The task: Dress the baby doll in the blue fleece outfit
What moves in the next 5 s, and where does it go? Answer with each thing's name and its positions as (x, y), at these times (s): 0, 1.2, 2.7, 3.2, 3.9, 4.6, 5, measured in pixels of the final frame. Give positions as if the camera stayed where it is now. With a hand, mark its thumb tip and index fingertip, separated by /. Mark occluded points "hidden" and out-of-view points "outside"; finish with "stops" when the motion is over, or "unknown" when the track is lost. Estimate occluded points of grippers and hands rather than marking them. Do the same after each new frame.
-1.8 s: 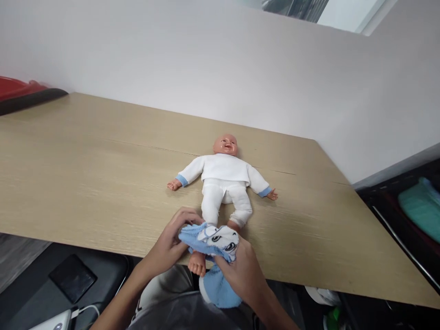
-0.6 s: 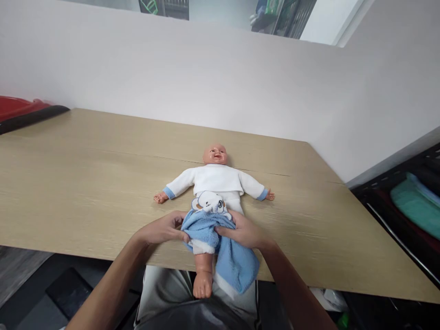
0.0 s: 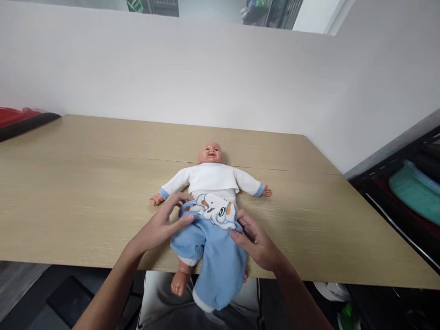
baby doll in white top: (212, 194) (210, 173) stops
blue fleece overalls: (212, 240) (217, 223) (209, 238) (212, 233) (221, 210) (214, 195) (217, 197)
left hand: (196, 215)/(198, 202) (219, 219)/(220, 207) (213, 228)/(225, 215) (216, 213)/(220, 209) (215, 201)/(215, 192) (211, 180)/(211, 180) (216, 184)/(216, 179)
right hand: (229, 233)/(227, 227) (227, 223)/(225, 207) (230, 247)/(238, 232) (231, 230)/(226, 235) (237, 185)/(233, 190) (232, 178)/(226, 179) (233, 178)/(228, 178)

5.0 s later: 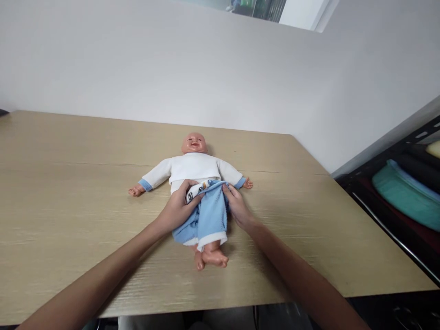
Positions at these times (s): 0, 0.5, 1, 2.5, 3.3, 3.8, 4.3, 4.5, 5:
baby doll in white top: (196, 182) (196, 185) (192, 184) (200, 185) (198, 181) (203, 190) (201, 188) (200, 187) (196, 190)
blue fleece overalls: (204, 209) (201, 214) (193, 204) (202, 202) (199, 197) (204, 208) (203, 207) (198, 204) (197, 209)
left hand: (203, 194)/(202, 188) (183, 214)/(180, 205) (175, 192)/(176, 186) (176, 186)/(181, 185) (172, 185)/(181, 180) (178, 188)/(187, 183) (177, 183)/(181, 183) (172, 174)/(174, 180) (161, 175)/(163, 175)
right hand: (222, 185)/(217, 185) (222, 194)/(218, 188) (210, 178)/(213, 174) unknown

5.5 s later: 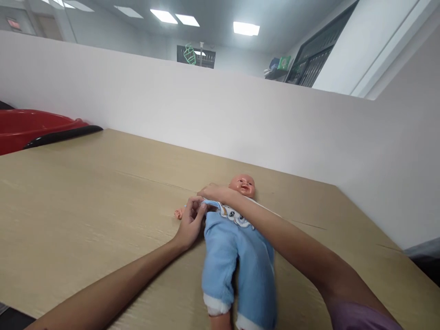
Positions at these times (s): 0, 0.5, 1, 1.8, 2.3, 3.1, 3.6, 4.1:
baby doll in white top: (236, 229) (234, 228) (231, 229) (227, 222) (230, 224) (233, 230) stops
blue fleece overalls: (237, 252) (234, 252) (231, 249) (225, 244) (227, 246) (233, 256) (234, 252) (230, 252)
left hand: (206, 205)/(206, 204) (201, 208)/(200, 206) (205, 195)/(203, 200) (190, 222)/(191, 214) (190, 210)/(183, 214) (259, 227)/(264, 220) (262, 234)/(269, 237) (262, 220)/(261, 216)
right hand: (204, 204)/(202, 204) (219, 204)/(205, 202) (208, 196)/(207, 200) (217, 188)/(216, 186) (229, 201)/(233, 199) (292, 247)/(297, 235) (266, 233)/(266, 223) (275, 230)/(268, 234)

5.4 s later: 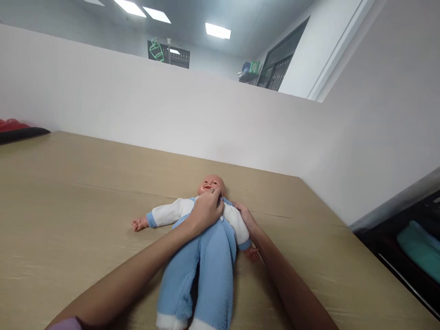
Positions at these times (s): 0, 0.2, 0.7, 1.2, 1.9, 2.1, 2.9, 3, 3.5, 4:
blue fleece overalls: (201, 254) (199, 253) (196, 253) (195, 253) (192, 254) (191, 254) (197, 255) (199, 255) (201, 253) (206, 256)
left hand: (221, 201)/(222, 200) (222, 201)/(219, 200) (217, 200)/(218, 198) (222, 204)/(219, 202) (224, 202)/(226, 199) (222, 200)/(224, 199) (186, 215)/(185, 214) (183, 222)/(184, 221) (183, 211)/(181, 215) (186, 222)/(186, 225)
right hand: (231, 203)/(229, 211) (232, 210)/(225, 208) (232, 226)/(232, 215) (227, 225)/(229, 213) (229, 223)/(231, 216) (233, 228)/(236, 220) (237, 221)/(239, 209) (238, 219)/(238, 210) (233, 225)/(233, 225) (236, 229)/(234, 226)

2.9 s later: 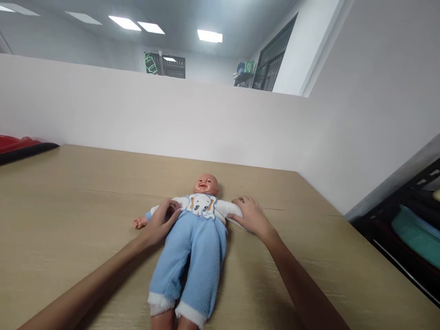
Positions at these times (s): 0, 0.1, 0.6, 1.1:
left hand: (181, 211)/(181, 210) (179, 216)/(180, 216) (178, 208)/(178, 212) (182, 217)/(183, 220)
right hand: (230, 215)/(233, 204) (230, 212)/(231, 205) (224, 217)/(226, 218) (227, 220)/(227, 219)

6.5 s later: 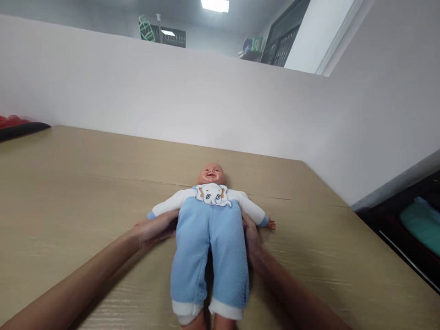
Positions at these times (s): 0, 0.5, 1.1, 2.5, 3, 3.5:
baby doll in white top: (210, 214) (207, 217) (209, 217) hidden (188, 204) (192, 206)
blue fleece overalls: (210, 237) (205, 237) (206, 243) hidden (178, 221) (183, 222)
left hand: (191, 212)/(197, 215) (195, 201)/(192, 205) (258, 219)/(262, 209) unknown

